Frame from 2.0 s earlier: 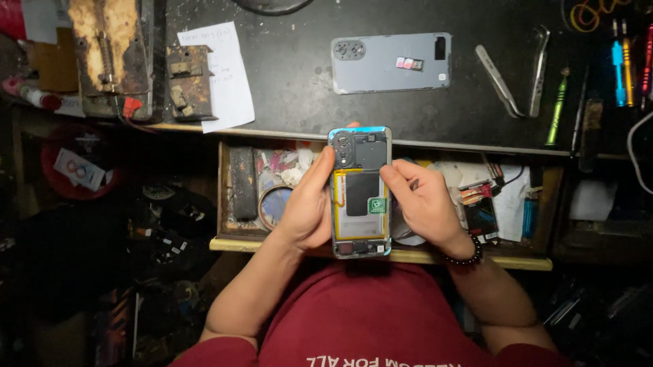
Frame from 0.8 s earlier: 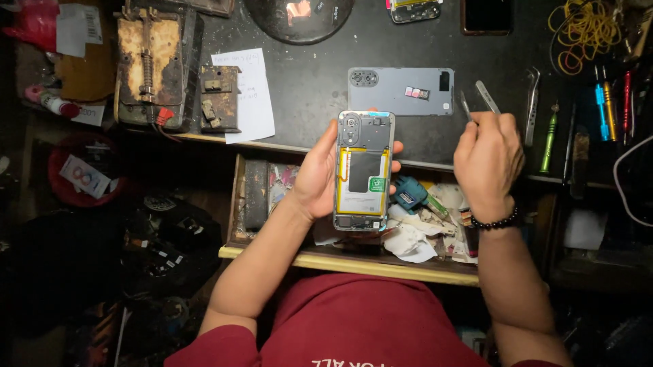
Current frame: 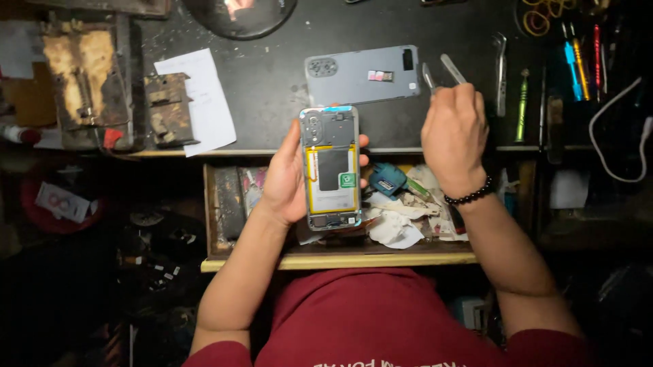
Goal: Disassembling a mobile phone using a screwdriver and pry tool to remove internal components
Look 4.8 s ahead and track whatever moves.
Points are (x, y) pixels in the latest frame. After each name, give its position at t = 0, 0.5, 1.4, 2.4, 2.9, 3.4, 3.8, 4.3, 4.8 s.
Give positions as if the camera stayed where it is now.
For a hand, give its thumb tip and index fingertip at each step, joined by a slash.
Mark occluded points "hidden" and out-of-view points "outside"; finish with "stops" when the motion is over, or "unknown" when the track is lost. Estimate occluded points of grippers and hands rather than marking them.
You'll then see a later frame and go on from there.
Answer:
green screwdriver: (522, 107) (522, 107) (343, 132) (337, 128) (328, 128) (325, 127) (333, 121) (398, 74) (440, 58)
left hand: (299, 121)/(355, 125) (298, 119)/(354, 125) (296, 121)/(328, 102) (300, 125)/(329, 106) (297, 125)/(325, 106) (296, 127)/(342, 138) (294, 125)/(328, 108) (295, 122)/(349, 126) (295, 122)/(351, 128)
right hand: (436, 99)/(441, 98) (518, 98)/(534, 99) (355, 137)/(341, 124) (363, 133)/(366, 135) (350, 113)/(360, 129) (356, 116)/(351, 123) (338, 112)/(361, 118) (406, 78)/(410, 71) (394, 75)/(404, 69)

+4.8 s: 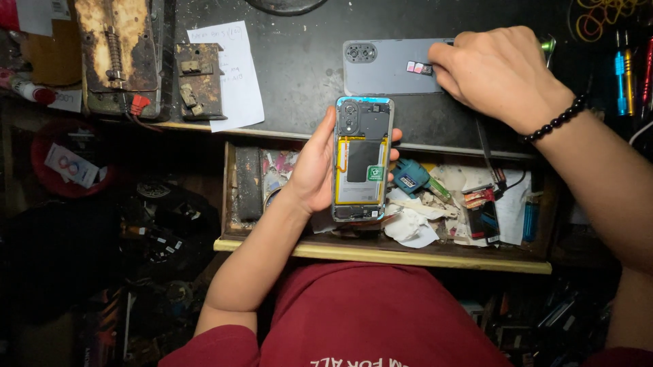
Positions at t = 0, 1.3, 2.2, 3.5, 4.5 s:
phone body with battery and circuit board: (362, 160) (372, 168) (368, 168) (390, 151) (390, 150)
blue phone midframe: (362, 159) (372, 167) (368, 167) (389, 148) (391, 147)
green screwdriver: (500, 55) (558, 57) (573, 98) (593, 103) (593, 103)
left hand: (334, 108)/(392, 120) (346, 114)/(405, 130) (336, 112)/(400, 134) (421, 167)/(380, 79) (402, 190)/(381, 93)
right hand: (440, 69)/(451, 64) (535, 63)/(524, 37) (568, 93)/(569, 87) (396, 204)/(392, 164) (395, 198)/(396, 147)

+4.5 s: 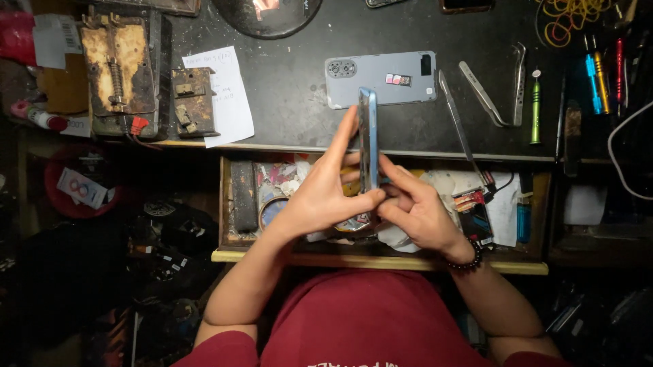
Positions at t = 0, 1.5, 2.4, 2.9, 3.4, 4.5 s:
phone body with battery and circuit board: (368, 158) (365, 167) (353, 163) (378, 176) (382, 178) (374, 172)
blue phone midframe: (369, 155) (363, 163) (342, 159) (372, 173) (375, 174) (368, 169)
flat metal pry blade: (457, 120) (457, 120) (478, 116) (470, 170) (428, 189) (435, 200)
left hand: (379, 194)/(354, 106) (371, 189)/(345, 163) (357, 184)/(316, 119) (383, 181)/(356, 111) (386, 185)/(361, 116) (383, 203)/(367, 146)
right hand: (377, 203)/(377, 155) (440, 129)/(442, 121) (473, 123)/(487, 112) (473, 157)/(447, 152) (407, 168)/(392, 149) (411, 186)/(390, 174)

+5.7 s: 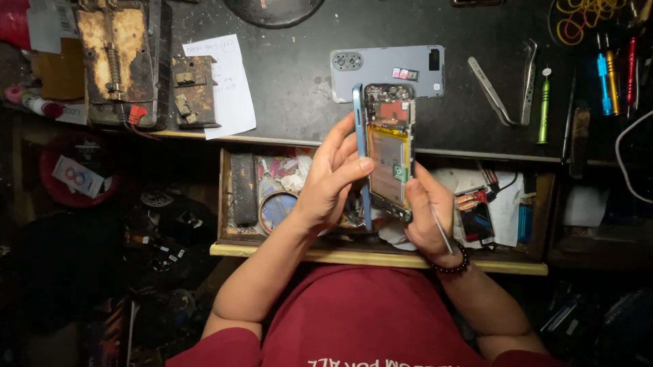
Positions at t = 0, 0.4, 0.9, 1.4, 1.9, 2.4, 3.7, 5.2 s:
phone body with battery and circuit board: (390, 153) (391, 146) (390, 140) (394, 138) (394, 137) (395, 138) (407, 130) (366, 140)
blue phone midframe: (362, 155) (355, 153) (348, 152) (364, 153) (363, 152) (366, 153) (345, 146) (405, 90)
flat metal pry blade: (431, 209) (435, 210) (461, 196) (438, 160) (433, 153) (439, 147) (463, 164) (449, 152)
left hand: (370, 165)/(362, 113) (358, 152)/(364, 119) (356, 151)/(365, 112) (372, 161)/(371, 113) (371, 161)/(372, 114) (374, 164)/(371, 113) (339, 153)/(370, 111) (308, 143)/(321, 89)
right hand: (408, 181)/(393, 152) (416, 166)/(401, 149) (460, 158)/(453, 120) (412, 150)/(408, 137) (414, 141)/(409, 133) (423, 133)/(421, 143) (435, 146)/(432, 141) (452, 122)/(449, 121)

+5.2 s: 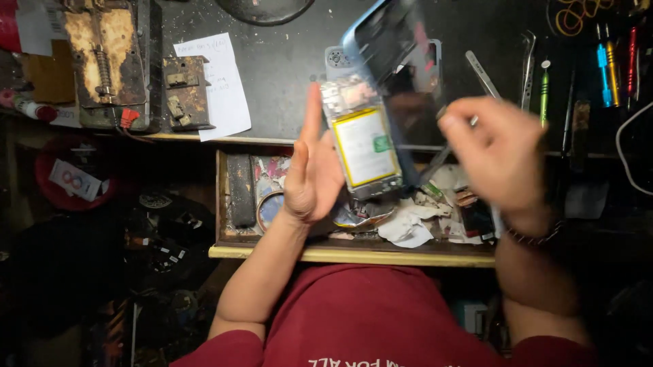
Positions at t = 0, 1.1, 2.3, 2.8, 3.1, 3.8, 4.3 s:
phone body with battery and circuit board: (362, 138) (310, 131) (368, 132) (363, 134) (362, 138) (366, 135) (368, 134)
blue phone midframe: (400, 87) (374, 74) stops
flat metal pry blade: (447, 149) (428, 45) (556, 117) (553, 115) (552, 113) (548, 126) (548, 126)
left hand: (302, 143)/(315, 86) (291, 132)/(279, 99) (356, 120)/(376, 102) (358, 128)/(372, 106) (355, 129)/(367, 109) (362, 134)/(363, 112) (368, 140)/(369, 112)
right hand: (450, 118)/(446, 116) (414, 47)/(413, 30) (559, 108)/(558, 108) (564, 108)/(556, 108) (559, 113)/(552, 108) (394, 126)/(401, 115) (388, 119)/(391, 115)

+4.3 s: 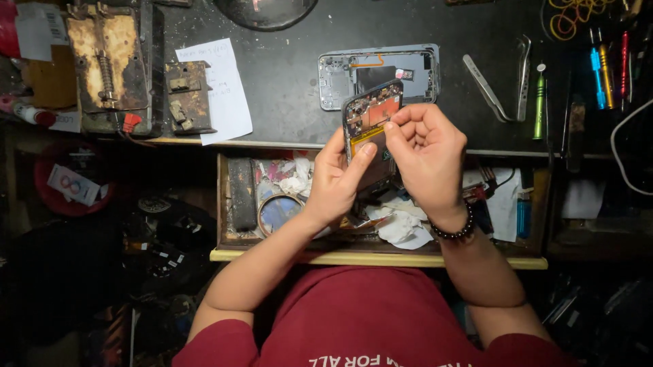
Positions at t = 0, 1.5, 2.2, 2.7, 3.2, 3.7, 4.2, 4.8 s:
phone body with battery and circuit board: (372, 138) (350, 154) (351, 157) (343, 153) (346, 158) (342, 154) (351, 158) (351, 158)
left hand: (373, 143)/(374, 116) (317, 125)/(384, 112) (320, 140)/(389, 118) (308, 135)/(378, 108) (313, 128)/(384, 112) (308, 124)/(380, 108) (327, 140)/(384, 113) (331, 149)/(380, 111)
right hand: (392, 123)/(395, 119) (322, 205)/(338, 211) (317, 191)/(338, 209) (315, 200)/(337, 213) (364, 154)/(370, 163) (359, 157)/(364, 144) (372, 156)/(375, 167) (366, 158)/(370, 164)

